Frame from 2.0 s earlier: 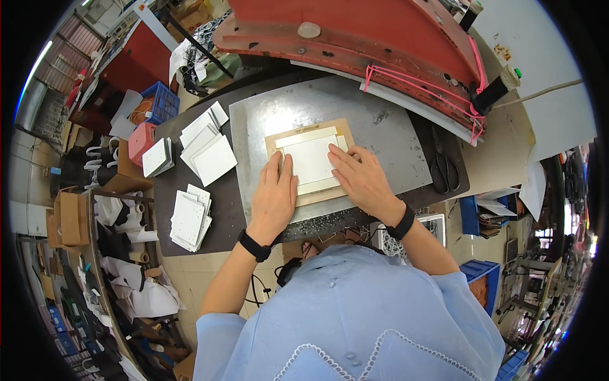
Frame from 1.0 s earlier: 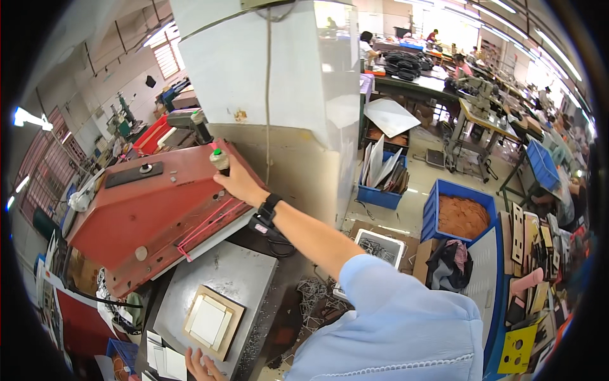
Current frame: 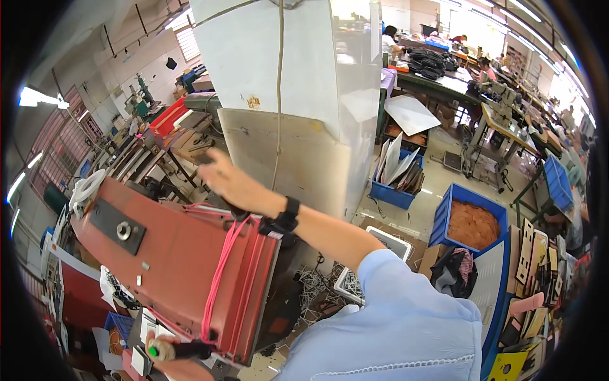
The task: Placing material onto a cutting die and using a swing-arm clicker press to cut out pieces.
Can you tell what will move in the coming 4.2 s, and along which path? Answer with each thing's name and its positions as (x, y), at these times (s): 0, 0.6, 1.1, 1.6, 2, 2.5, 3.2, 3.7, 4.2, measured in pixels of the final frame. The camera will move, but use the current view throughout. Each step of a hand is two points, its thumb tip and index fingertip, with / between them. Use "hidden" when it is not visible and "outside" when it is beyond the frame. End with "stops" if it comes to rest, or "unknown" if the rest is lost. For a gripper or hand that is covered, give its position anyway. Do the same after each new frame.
red press swing arm: (176, 267) (165, 282) (170, 286) (190, 252) (190, 218) (182, 200) stops
left hand: (153, 351)/(147, 333) (137, 377)/(135, 354) (140, 380)/(133, 357) (185, 350)/(155, 320) (236, 331)/(230, 321) (216, 325)/(200, 318) (213, 322)/(200, 316) (216, 321)/(202, 313) (219, 320)/(202, 313)
right hand: (204, 173)/(208, 157) (197, 242)/(195, 249) (195, 249)/(199, 247) (222, 169)/(225, 155) (225, 234)/(212, 217) (227, 252)/(215, 228) (217, 299)/(214, 287) (212, 302)/(210, 290) (218, 282)/(219, 282)

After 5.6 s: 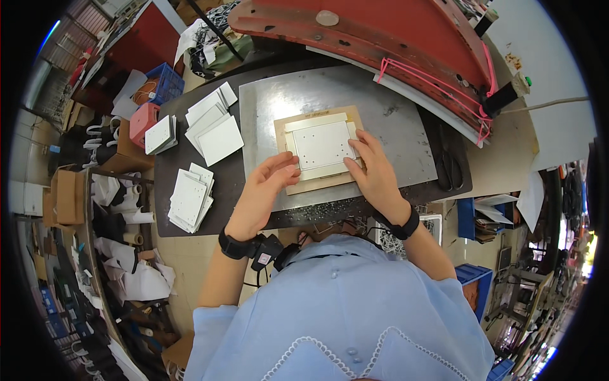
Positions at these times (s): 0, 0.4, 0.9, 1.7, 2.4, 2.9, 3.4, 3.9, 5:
white card: (324, 146) (324, 145) (297, 134) (189, 199) stops
white card: (220, 140) (220, 140) (220, 140) (224, 138) (345, 189) (325, 145) stops
thin white offcut frame: hidden hidden (327, 149) (393, 141) hidden hidden hidden hidden hidden
left hand: (290, 168)/(295, 155) (288, 171)/(292, 161) (274, 147)/(280, 148) (228, 159)/(216, 131) (329, 209)/(344, 196) (290, 158)/(289, 142) (297, 160)/(297, 143) (303, 164)/(300, 141) (261, 184)/(264, 172)
right hand: (349, 161)/(354, 143) (347, 163)/(351, 143) (363, 155)/(365, 137) (389, 176)/(388, 168) (361, 191)/(350, 192) (342, 140)/(346, 147) (340, 138)/(343, 146) (349, 143)/(353, 140) (495, 80)/(503, 76)

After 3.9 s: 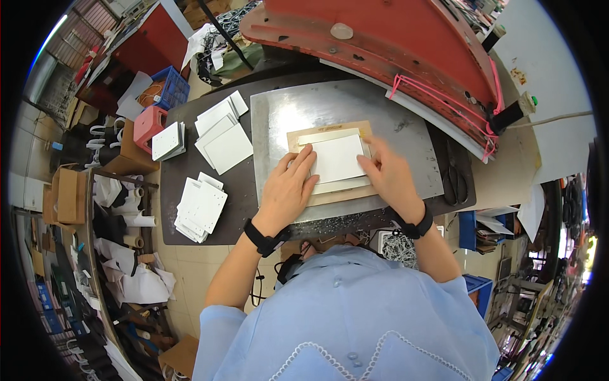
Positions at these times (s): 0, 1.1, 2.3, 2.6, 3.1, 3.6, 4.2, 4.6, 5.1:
red press swing arm: (385, 50) (386, 48) (346, 100) (333, 106) (329, 108) (373, 94) (393, 61) (391, 46) (391, 46)
left hand: (315, 178)/(313, 155) (275, 198)/(277, 185) (174, 228)/(237, 212) (168, 228)/(204, 191) (176, 234)/(212, 213) (341, 268)/(314, 191) (314, 183)/(305, 169) (323, 181)/(310, 166) (328, 164)/(314, 154)
right hand: (362, 159)/(365, 155) (503, 98)/(510, 94) (525, 155)/(511, 121) (501, 152)/(481, 138) (500, 172)/(472, 155) (532, 127)/(512, 111) (517, 152)/(501, 127) (379, 182)/(386, 158) (357, 182)/(368, 152)

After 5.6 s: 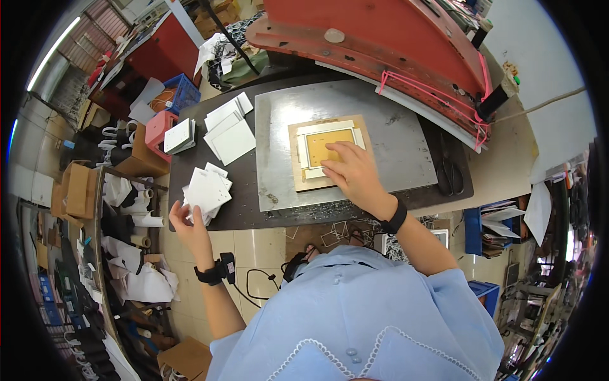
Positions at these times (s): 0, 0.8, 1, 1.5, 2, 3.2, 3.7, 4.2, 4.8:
red press swing arm: (379, 48) (379, 48) (379, 48) (379, 48) (379, 48) (379, 48) (384, 48) (385, 63) (348, 98)
white card: (234, 142) (234, 141) (252, 139) (348, 161) (331, 145) stops
thin white offcut frame: (330, 148) (448, 253) hidden hidden hidden hidden hidden hidden hidden
left hand: (195, 207)/(179, 202) (232, 148)/(219, 134) (236, 136)/(237, 135) (299, 165)/(299, 154) (307, 162)/(307, 148) (271, 156)/(251, 130) (287, 199)/(290, 186) (337, 218)/(343, 200) (189, 173)/(264, 165)
right hand: (329, 172)/(328, 163) (455, 241)/(458, 234) (433, 222)/(433, 213) (370, 158)/(372, 163) (351, 142)/(353, 147) (441, 110)/(459, 97) (482, 95)/(489, 93) (491, 150)/(489, 132) (513, 114)/(500, 87)

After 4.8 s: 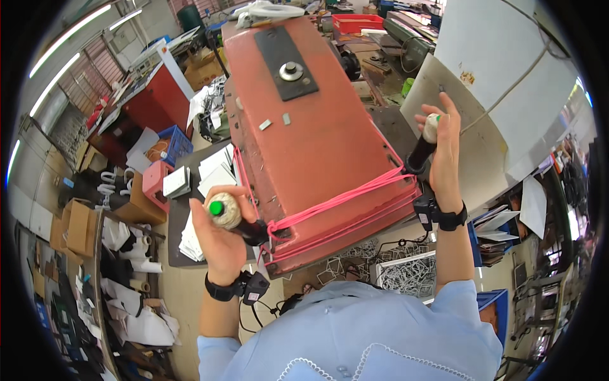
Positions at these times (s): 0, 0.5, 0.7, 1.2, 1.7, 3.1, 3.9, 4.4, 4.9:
red press swing arm: (309, 138) (298, 142) (299, 141) (322, 127) (341, 108) (335, 90) stops
white card: (305, 183) (305, 183) (305, 183) (305, 183) (305, 183) (254, 191) (202, 226) stops
white card: (217, 184) (217, 184) (217, 184) (217, 184) (217, 184) (217, 184) (222, 186) (220, 170) (322, 190)
thin white offcut frame: hidden hidden hidden hidden hidden (304, 184) (390, 182) hidden hidden
left hand: (186, 198)/(241, 193) (196, 213)/(222, 207) (196, 213)/(224, 208) (255, 229)/(269, 183) (296, 208)/(291, 191) (237, 198)/(236, 189) (220, 205)/(204, 182) (222, 194)/(205, 171) (283, 207)/(279, 190)
right hand: (449, 115)/(439, 97) (422, 135)/(408, 139) (424, 136)/(409, 142) (458, 104)/(436, 97) (419, 149)/(407, 133) (310, 202)/(309, 195) (387, 206)/(385, 203) (374, 223)/(369, 215) (338, 181)/(340, 185)

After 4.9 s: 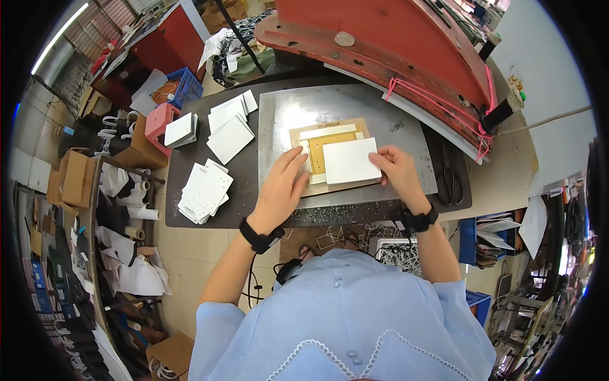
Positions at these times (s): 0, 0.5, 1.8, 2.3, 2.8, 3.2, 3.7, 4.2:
red press swing arm: (385, 52) (385, 52) (387, 52) (390, 68) (371, 102) (341, 100) (345, 111) (372, 101)
white card: (351, 161) (335, 150) (334, 155) (334, 155) hidden hidden hidden hidden
left hand: (306, 175)/(304, 154) (313, 167)/(313, 152) (269, 189)/(268, 174) (312, 219)/(315, 196) (213, 196)/(268, 156) (172, 178)/(202, 144) (188, 187)/(214, 171) (255, 222)/(278, 155)
right hand: (371, 155)/(371, 158) (354, 145)/(355, 147) (493, 95)/(497, 91) (461, 165)/(475, 137) (515, 112)/(498, 94) (482, 133)/(464, 119) (473, 138)/(457, 134) (520, 117)/(491, 98)

